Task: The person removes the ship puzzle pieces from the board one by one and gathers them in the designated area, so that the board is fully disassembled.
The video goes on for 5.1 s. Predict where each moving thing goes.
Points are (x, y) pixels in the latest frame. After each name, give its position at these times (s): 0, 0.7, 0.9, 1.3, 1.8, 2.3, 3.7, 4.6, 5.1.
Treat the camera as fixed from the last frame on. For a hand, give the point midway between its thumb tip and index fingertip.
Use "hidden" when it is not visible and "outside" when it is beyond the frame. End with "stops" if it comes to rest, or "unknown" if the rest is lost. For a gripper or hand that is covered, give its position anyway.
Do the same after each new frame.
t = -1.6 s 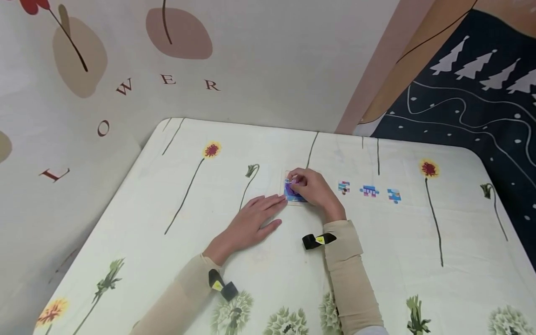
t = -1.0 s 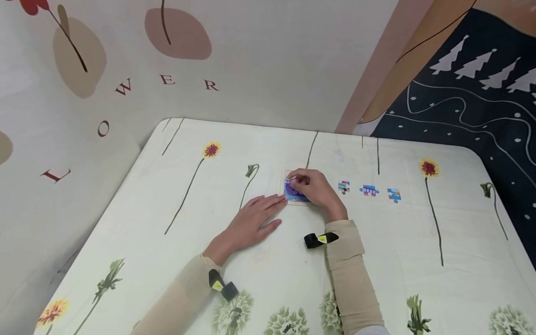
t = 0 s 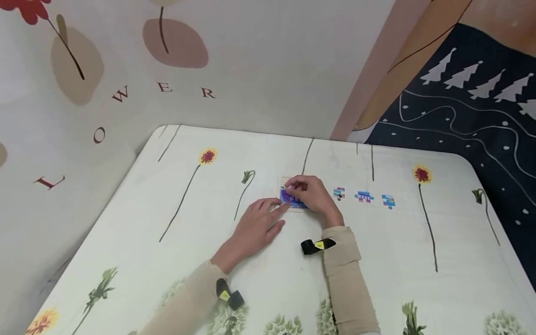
purple and blue puzzle edge piece: (287, 190) (292, 188) (309, 194) (336, 210) (339, 210) (340, 210) hidden (341, 210) (341, 210)
right hand: (280, 188) (289, 185) (307, 190) (334, 207) (335, 207) (336, 207) (315, 194) (289, 188) (289, 189)

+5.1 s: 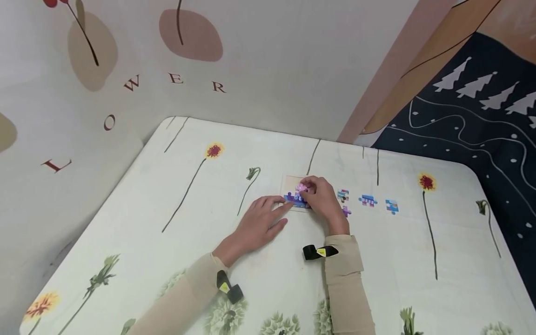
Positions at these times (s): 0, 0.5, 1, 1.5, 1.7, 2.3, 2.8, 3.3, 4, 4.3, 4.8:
pink puzzle center piece: (301, 188) (302, 187) (302, 188) (301, 187) (309, 187) (367, 213) (368, 216) stops
right hand: (293, 188) (292, 186) (293, 185) (295, 184) (303, 184) (363, 210) (366, 214) (365, 215) (363, 209) (351, 201) (315, 193)

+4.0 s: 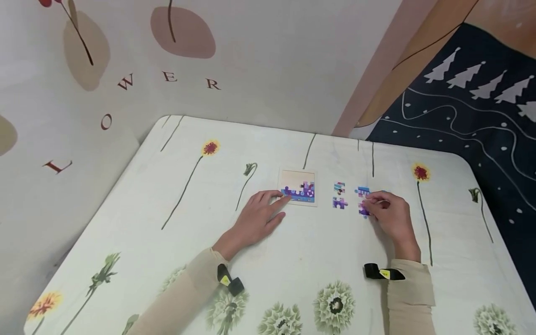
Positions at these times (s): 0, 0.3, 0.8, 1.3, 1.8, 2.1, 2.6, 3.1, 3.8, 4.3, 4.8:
purple, pink and black puzzle edge piece: (308, 186) (308, 186) (308, 186) (307, 186) (307, 186) (307, 186) (307, 186) (308, 185) (335, 188) (383, 206) (387, 214)
right hand: (359, 200) (347, 194) (312, 186) (297, 181) (297, 187) (297, 188) (300, 184) (301, 183) (333, 185) (384, 202) (387, 210)

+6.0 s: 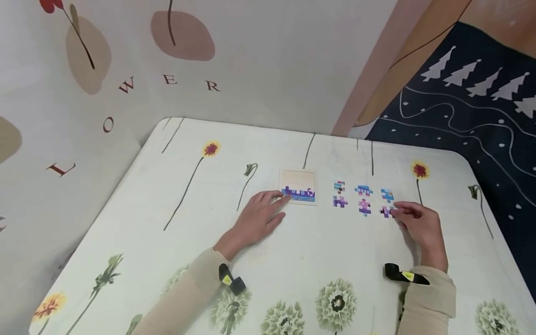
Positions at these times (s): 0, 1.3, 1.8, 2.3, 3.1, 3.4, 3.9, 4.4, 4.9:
blue puzzle corner piece with ship bow: (286, 193) (286, 194) (287, 194) (286, 193) (286, 192) (289, 189) (311, 197) (338, 220) (338, 220)
right hand: (388, 208) (281, 185) (281, 189) (281, 188) (281, 189) (285, 185) (308, 196) (335, 218) (335, 219)

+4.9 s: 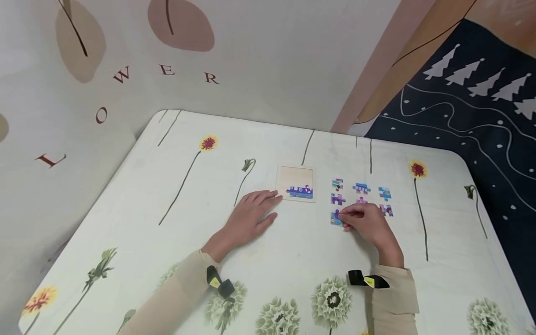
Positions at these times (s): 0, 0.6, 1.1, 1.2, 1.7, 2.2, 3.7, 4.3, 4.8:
blue puzzle edge piece with portholes: (296, 192) (296, 192) (296, 192) (296, 192) (296, 192) (294, 192) (295, 190) (294, 190) (326, 199)
right hand: (333, 216) (333, 216) (333, 216) (333, 216) (322, 198) (289, 191) (286, 191) (290, 189) (324, 199)

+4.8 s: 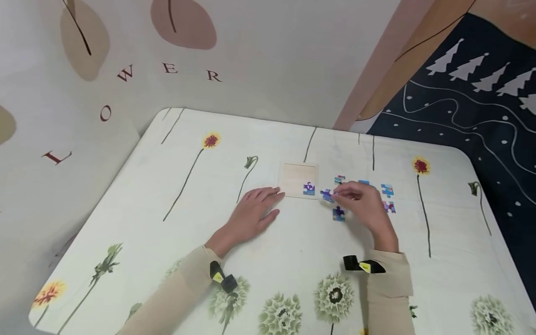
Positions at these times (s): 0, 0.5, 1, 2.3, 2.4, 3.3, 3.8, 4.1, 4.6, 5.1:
blue puzzle edge piece with portholes: (328, 195) (367, 216) stops
right hand: (326, 195) (366, 214) (361, 215) (360, 208) (358, 203) (299, 186) (300, 188) (301, 188) (302, 186) (306, 180)

